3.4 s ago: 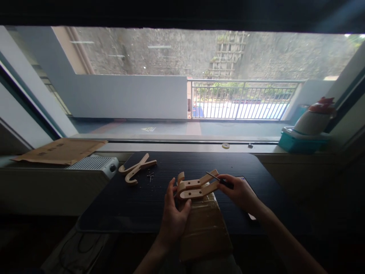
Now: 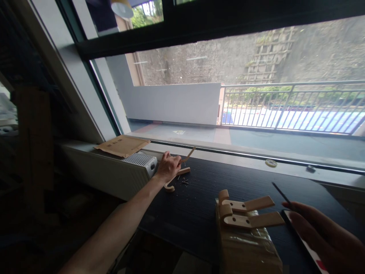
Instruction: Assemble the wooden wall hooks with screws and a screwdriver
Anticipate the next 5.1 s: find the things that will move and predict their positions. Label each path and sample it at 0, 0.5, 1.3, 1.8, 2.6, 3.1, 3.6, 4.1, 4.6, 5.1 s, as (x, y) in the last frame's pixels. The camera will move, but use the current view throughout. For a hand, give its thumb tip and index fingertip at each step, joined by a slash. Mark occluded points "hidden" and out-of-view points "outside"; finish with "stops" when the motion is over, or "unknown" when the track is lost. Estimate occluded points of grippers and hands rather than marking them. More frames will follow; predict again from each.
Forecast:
small black-handled screwdriver: (287, 201) (216, 161) (221, 162) (200, 164) (194, 171) (201, 168) (211, 164) (222, 159) (229, 167) (247, 201)
curved wooden wall hook: (180, 161) (198, 171) (199, 169) (190, 171) (174, 181) (186, 180) (186, 179) (175, 175) (172, 171) (172, 170)
small metal screw: hidden hidden hidden hidden hidden hidden hidden (217, 167) (223, 176) (241, 210)
left hand: (182, 165)/(182, 163) (195, 171)/(201, 171) (191, 163)/(196, 164) (188, 163)/(192, 163) (170, 171)/(173, 171) (184, 168)/(187, 169) (187, 166)/(188, 167) (181, 165)/(179, 165) (178, 162)/(176, 161) (222, 213)/(222, 202)
right hand: (291, 216)/(283, 206) (211, 163)/(215, 164) (217, 164)/(215, 165) (195, 169)/(199, 174) (189, 171)/(193, 170) unknown

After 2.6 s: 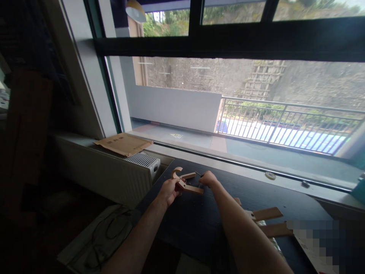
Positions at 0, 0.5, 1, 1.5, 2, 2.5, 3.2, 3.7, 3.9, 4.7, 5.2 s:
small black-handled screwdriver: (201, 177) (210, 174) (220, 171) (233, 167) (240, 175) (262, 210) (246, 216) (246, 217) (247, 215) (250, 217) (273, 220)
curved wooden wall hook: (184, 185) (197, 185) (197, 184) (182, 179) (179, 174) (185, 174) stops
small metal screw: hidden hidden hidden (228, 175) (234, 183) (257, 218) hidden hidden hidden (249, 224) (251, 224)
left hand: (180, 174)/(182, 175) (194, 173)/(196, 174) (197, 171)/(197, 172) (189, 170)/(186, 169) (186, 166)/(183, 165) (238, 220)/(236, 209) (243, 227)/(241, 217) (244, 226)/(242, 218) (243, 226)/(240, 219) (245, 229)/(239, 218) (250, 254)/(257, 239)

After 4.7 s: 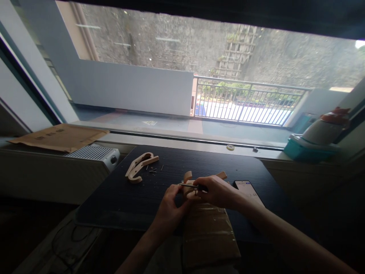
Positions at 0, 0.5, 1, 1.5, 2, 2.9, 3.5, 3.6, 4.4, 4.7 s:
small black-handled screwdriver: (197, 187) (214, 185) (214, 189) (215, 192) (215, 190) (200, 189) (198, 189) stops
left hand: (192, 198)/(189, 190) (191, 218)/(198, 205) (199, 220)/(197, 196) (203, 215)/(200, 196) (203, 215)/(200, 195) (203, 214)/(200, 195) (203, 212)/(201, 194) stops
right hand: (196, 195)/(195, 193) (215, 188)/(208, 186) (213, 192)/(209, 194) (217, 194)/(211, 195) (216, 192)/(210, 193) (210, 187)/(210, 192) (200, 188)/(204, 187) (198, 189)/(205, 185) (205, 188)/(207, 185) (203, 184)/(203, 187)

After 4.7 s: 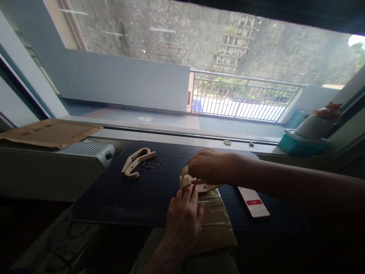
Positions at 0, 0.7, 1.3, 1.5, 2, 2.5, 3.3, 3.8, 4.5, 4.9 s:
small black-handled screwdriver: (196, 180) (196, 181) (198, 180) (197, 179) (199, 178) (198, 173) (199, 170) (206, 172) (202, 172) (198, 176)
right hand: (202, 177)/(201, 180) (202, 178)/(202, 181) (203, 181)/(199, 180) (202, 178)/(203, 179) (204, 180)/(201, 178) (199, 180)/(197, 171) (203, 171)/(198, 171) (209, 173)/(211, 174) (205, 176)/(206, 177) (203, 174)/(205, 178)

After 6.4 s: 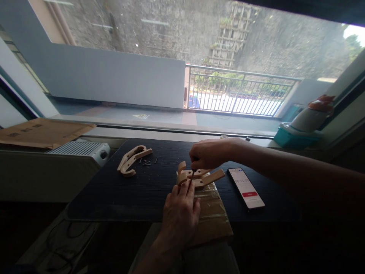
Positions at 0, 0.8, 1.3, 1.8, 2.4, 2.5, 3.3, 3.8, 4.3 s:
small black-handled screwdriver: (193, 172) (192, 164) (193, 171) (194, 165) (192, 164) (193, 172) (194, 173) (195, 167) (195, 173)
right hand: (194, 168)/(197, 169) (193, 171)/(190, 169) (190, 165)/(198, 167) (197, 164)/(193, 166) (195, 168)/(193, 169) (189, 167)/(195, 168) (193, 170)/(201, 171) (199, 165)/(198, 168) (202, 168)/(198, 171)

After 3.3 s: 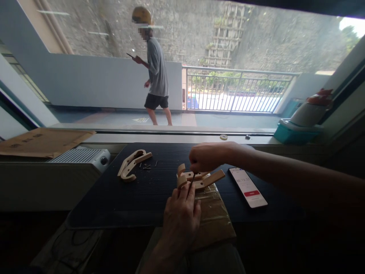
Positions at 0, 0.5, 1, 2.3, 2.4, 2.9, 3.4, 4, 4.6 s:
right hand: (192, 172)/(200, 172) (199, 167)/(197, 170) (202, 170)/(197, 173) (199, 175)/(190, 170) (200, 171)/(195, 174) (187, 174)/(191, 168) (194, 168)/(198, 172) (198, 171)/(198, 175) (199, 173)/(199, 177)

